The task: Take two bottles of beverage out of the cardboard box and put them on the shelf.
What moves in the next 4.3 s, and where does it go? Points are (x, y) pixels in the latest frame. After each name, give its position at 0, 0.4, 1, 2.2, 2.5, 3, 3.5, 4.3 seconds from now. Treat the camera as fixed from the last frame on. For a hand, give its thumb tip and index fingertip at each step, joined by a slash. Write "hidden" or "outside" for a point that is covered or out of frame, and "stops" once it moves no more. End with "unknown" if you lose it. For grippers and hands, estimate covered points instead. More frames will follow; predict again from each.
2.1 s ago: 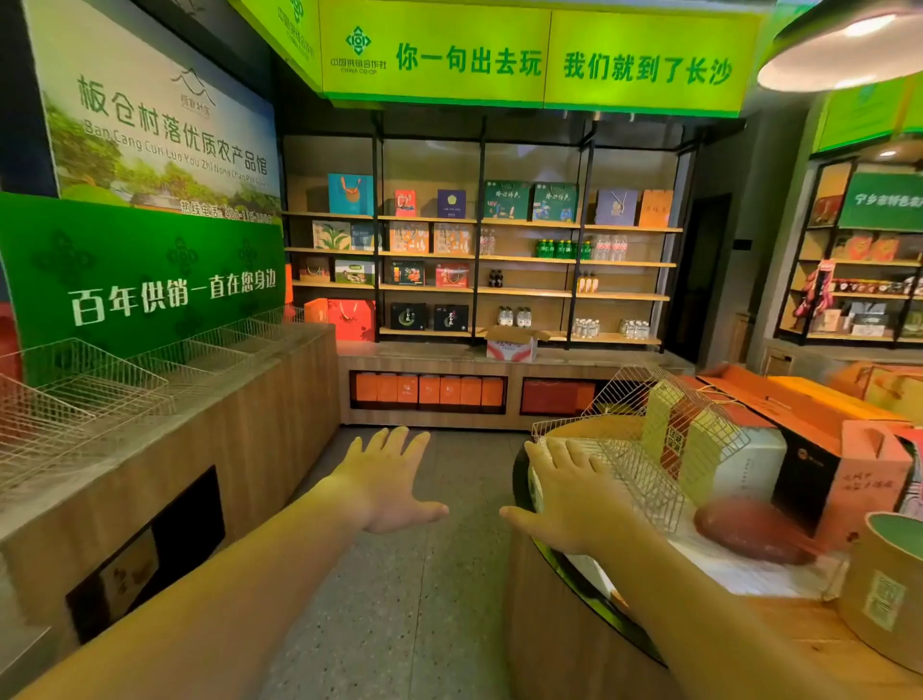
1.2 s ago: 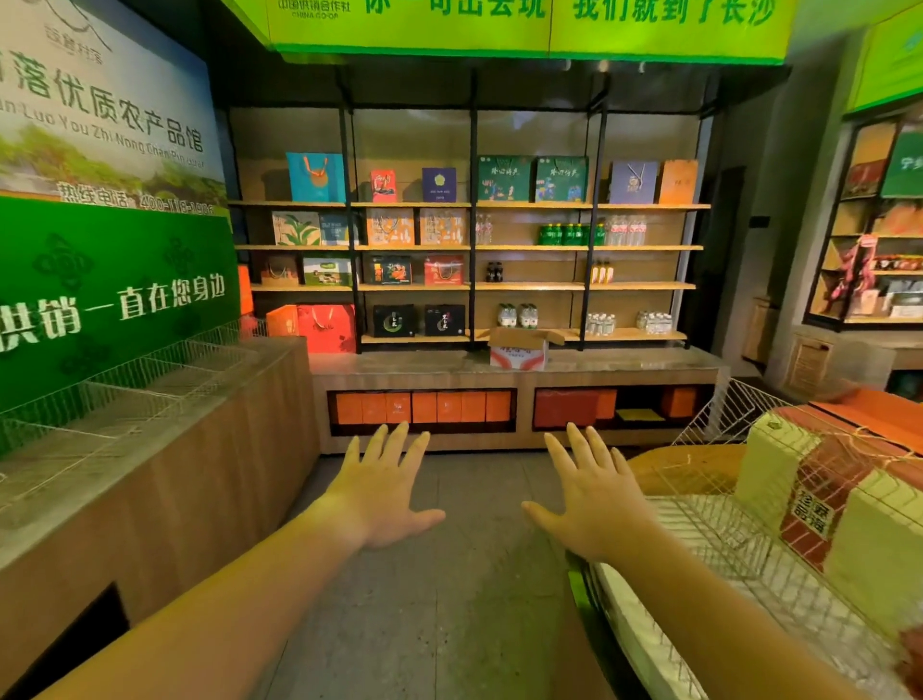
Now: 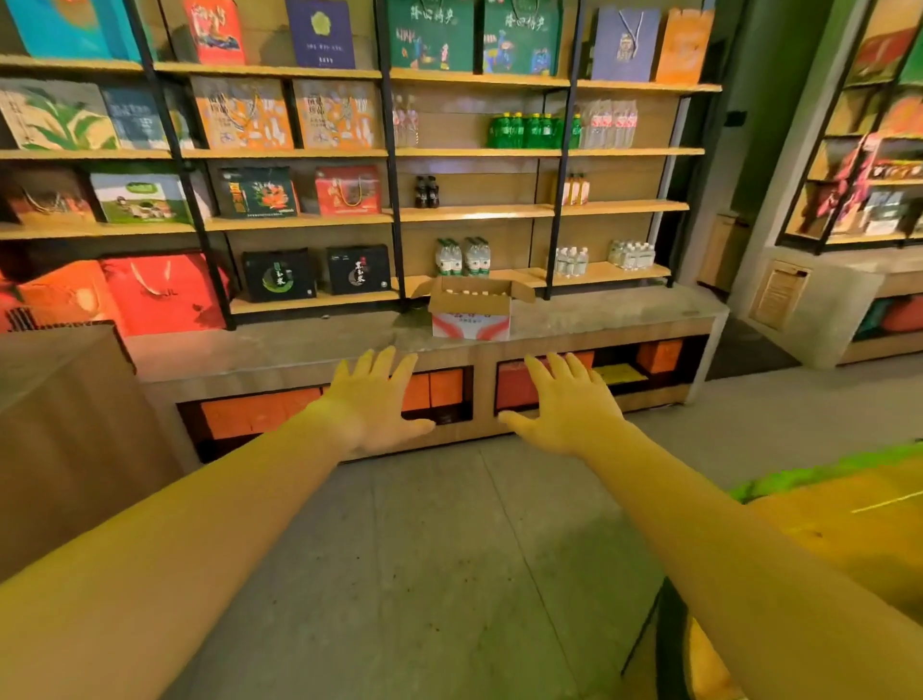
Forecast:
brown Nescafe coffee bottle: hidden hidden hidden (456, 297) (456, 297) (456, 310) (456, 311) (464, 262)
brown Nescafe coffee bottle: hidden hidden hidden (486, 303) (486, 303) (486, 305) (486, 308) (490, 257)
left hand: (433, 416)/(413, 346) (462, 324)/(444, 284) (482, 263)/(471, 234) (464, 278)/(459, 271) (456, 295)/(455, 294) (455, 309)/(459, 310) (457, 310)/(460, 311) (468, 261)/(465, 260)
right hand: (500, 409)/(532, 351) (514, 309)/(530, 275) (506, 261)/(519, 244) (485, 277)/(489, 271) (487, 293)/(490, 290) (491, 307)/(488, 305) (484, 310)/(482, 310) (490, 259)/(491, 255)

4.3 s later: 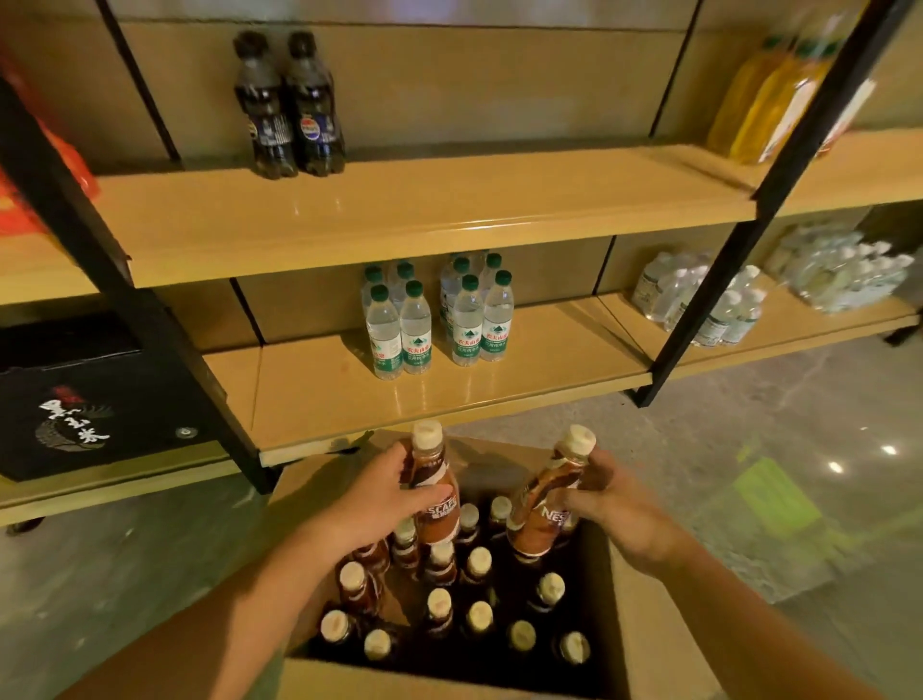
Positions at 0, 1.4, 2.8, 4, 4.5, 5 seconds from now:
brown Nescafe coffee bottle: (433, 488) outside (911, 96) (874, 87) (877, 88) (885, 82)
brown Nescafe coffee bottle: (549, 495) outside outside (908, 83) stops
left hand: (451, 492)/(440, 456) outside (911, 100)/(885, 111) (871, 108)/(854, 79) (875, 108)/(855, 81) outside/(891, 107)
right hand: (550, 503)/(550, 456) outside outside (886, 108)/(889, 84) (886, 105)/(887, 83) outside

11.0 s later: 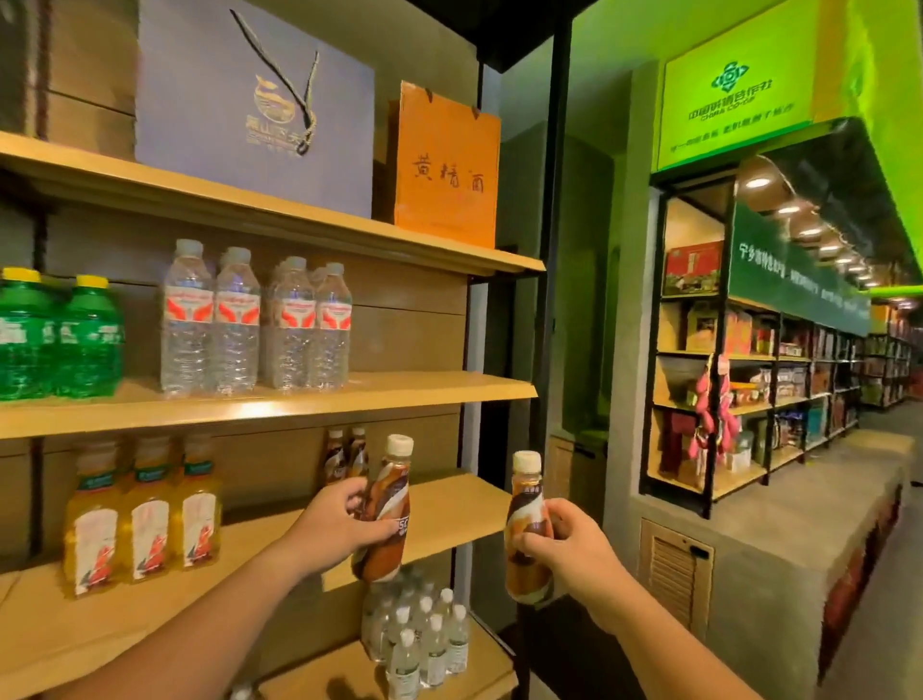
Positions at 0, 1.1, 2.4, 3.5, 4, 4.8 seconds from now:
brown Nescafe coffee bottle: (385, 511) (408, 473) (381, 456) (378, 459) (390, 454) (390, 454)
brown Nescafe coffee bottle: (528, 530) (455, 463) (402, 452) (400, 454) (411, 450) (411, 450)
left hand: (397, 531)/(391, 504) (421, 478)/(403, 468) (383, 464)/(371, 455) (380, 466)/(370, 457) (416, 496)/(388, 466) (407, 659)/(343, 587)
right hand: (512, 534)/(523, 511) (448, 471)/(451, 460) (401, 458)/(404, 450) (401, 459)/(403, 451) (428, 488)/(431, 461) (434, 606)/(418, 538)

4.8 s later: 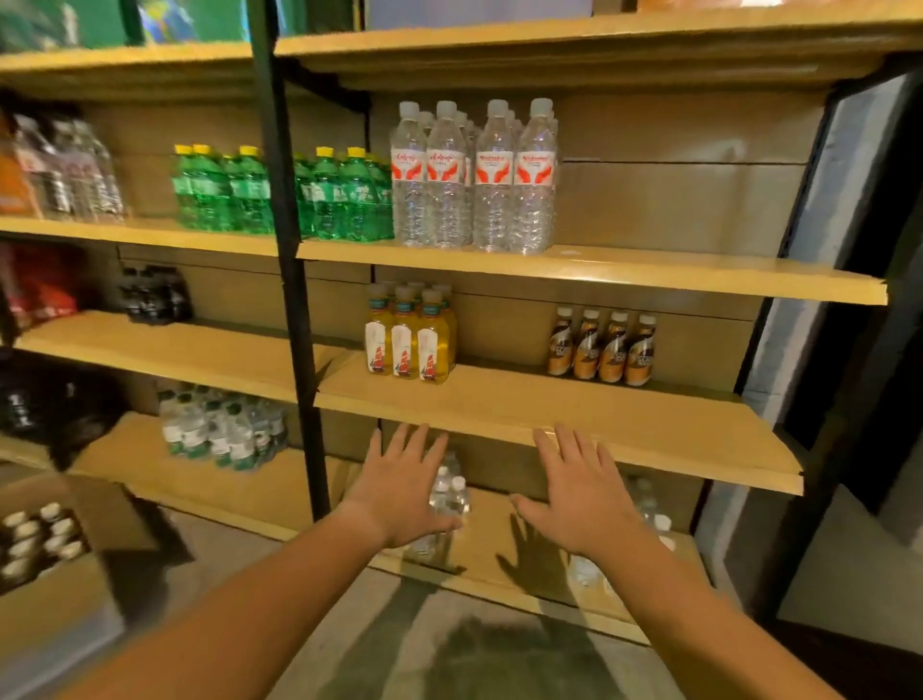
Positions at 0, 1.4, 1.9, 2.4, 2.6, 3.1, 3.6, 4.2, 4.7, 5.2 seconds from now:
brown Nescafe coffee bottle: hidden (5, 596) (5, 596) (5, 596) (5, 595) (20, 604) outside outside (43, 345) (228, 348)
brown Nescafe coffee bottle: hidden hidden (29, 595) (29, 595) (27, 594) (35, 603) (32, 562) (10, 434) (49, 386) (238, 417)
left hand: (466, 514)/(445, 428) outside outside outside/(0, 573) outside/(2, 590) (1, 607)/(43, 592) outside/(6, 558) outside (29, 361)/(44, 337) (218, 362)/(228, 345)
right hand: (509, 489)/(535, 422) outside outside/(15, 527) outside/(27, 587) outside/(41, 591) (23, 607)/(47, 591) (11, 566)/(51, 551) outside/(28, 424) (37, 397)/(71, 374) (232, 420)/(270, 396)

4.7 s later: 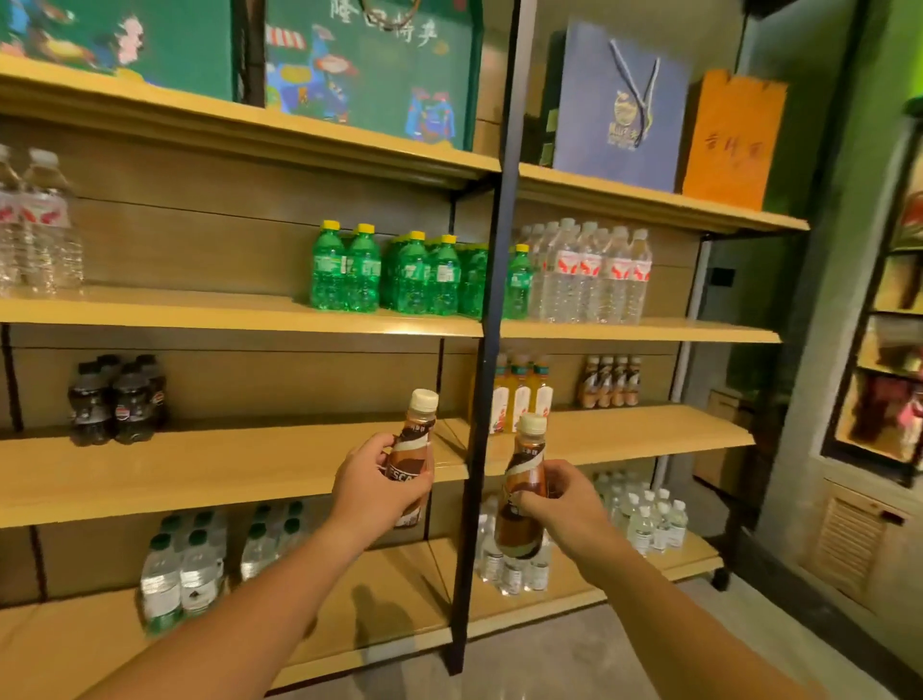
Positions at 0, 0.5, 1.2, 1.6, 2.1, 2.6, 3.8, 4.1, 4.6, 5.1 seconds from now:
brown Nescafe coffee bottle: (410, 459) (602, 417) (644, 392) (636, 396) (607, 395) (601, 391) (602, 389) (609, 388) stops
brown Nescafe coffee bottle: (522, 488) (723, 454) (724, 394) (683, 394) (635, 393) (614, 392) (623, 386) stops
left hand: (434, 477)/(415, 449) (630, 427)/(610, 414) (664, 396)/(646, 387) (649, 398)/(635, 388) (619, 396)/(603, 396) (609, 410)/(612, 407) (620, 406)/(601, 410) (636, 417)/(606, 388) (689, 441)/(653, 398) (748, 492)/(704, 430)
right hand: (512, 503)/(524, 471) (716, 458)/(724, 435) (726, 396)/(725, 386) (687, 397)/(687, 387) (641, 396)/(640, 395) (627, 396)/(622, 397) (635, 390)/(636, 393) (651, 398)/(648, 394) (695, 423)/(688, 389) (774, 474)/(774, 433)

